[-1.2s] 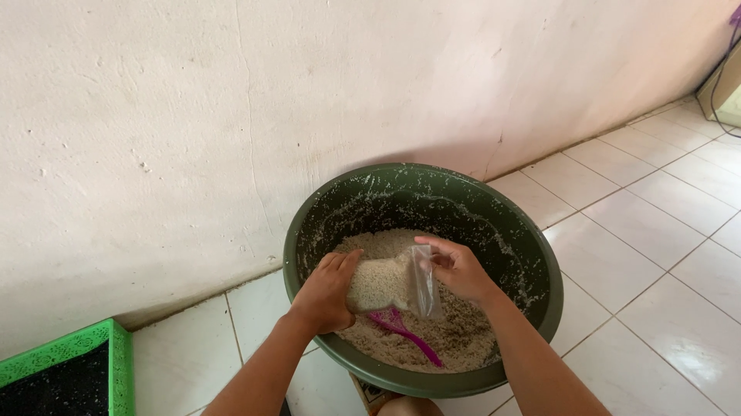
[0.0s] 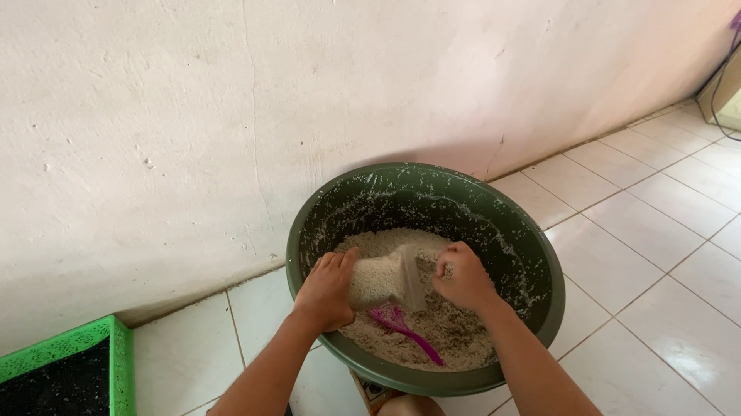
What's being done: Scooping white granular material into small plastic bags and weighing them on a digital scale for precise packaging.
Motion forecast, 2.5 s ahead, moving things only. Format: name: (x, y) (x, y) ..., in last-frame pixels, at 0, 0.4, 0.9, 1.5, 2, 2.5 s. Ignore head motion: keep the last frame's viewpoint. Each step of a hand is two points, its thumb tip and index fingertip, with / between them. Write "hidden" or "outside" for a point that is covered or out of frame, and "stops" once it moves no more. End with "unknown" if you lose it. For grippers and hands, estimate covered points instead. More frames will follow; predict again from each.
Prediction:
clear plastic bag of white granules: (377, 282) (373, 280) (397, 254) (415, 268) (444, 243) (439, 246)
left hand: (338, 307)/(356, 248) (335, 307)/(348, 249) (387, 298)/(355, 241) (420, 225)/(397, 210) (383, 256)/(367, 244) (409, 261)/(410, 248)
right hand: (437, 278)/(441, 276) (438, 319)/(419, 297) (416, 279)/(402, 277) (424, 224)/(397, 240) (481, 214)/(458, 216) (473, 223)/(437, 216)

